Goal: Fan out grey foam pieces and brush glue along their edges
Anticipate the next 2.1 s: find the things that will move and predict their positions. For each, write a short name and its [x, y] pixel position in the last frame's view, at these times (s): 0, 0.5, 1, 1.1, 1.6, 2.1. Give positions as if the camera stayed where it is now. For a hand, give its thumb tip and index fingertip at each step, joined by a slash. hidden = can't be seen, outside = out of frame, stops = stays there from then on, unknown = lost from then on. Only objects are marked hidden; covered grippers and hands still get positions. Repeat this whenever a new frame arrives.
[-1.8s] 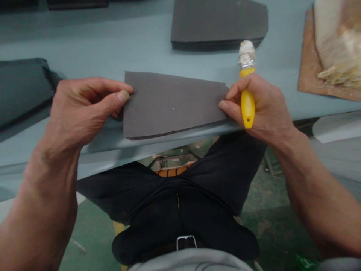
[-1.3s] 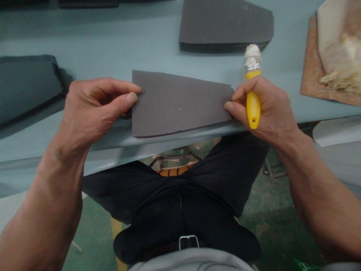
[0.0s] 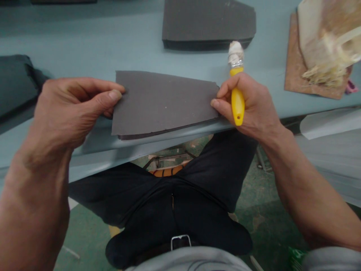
left hand: [120, 93]/[121, 89] [121, 94]/[121, 90] [122, 102]/[123, 92] [123, 104]/[124, 93] [122, 102]/[124, 92] [125, 101]/[125, 93]

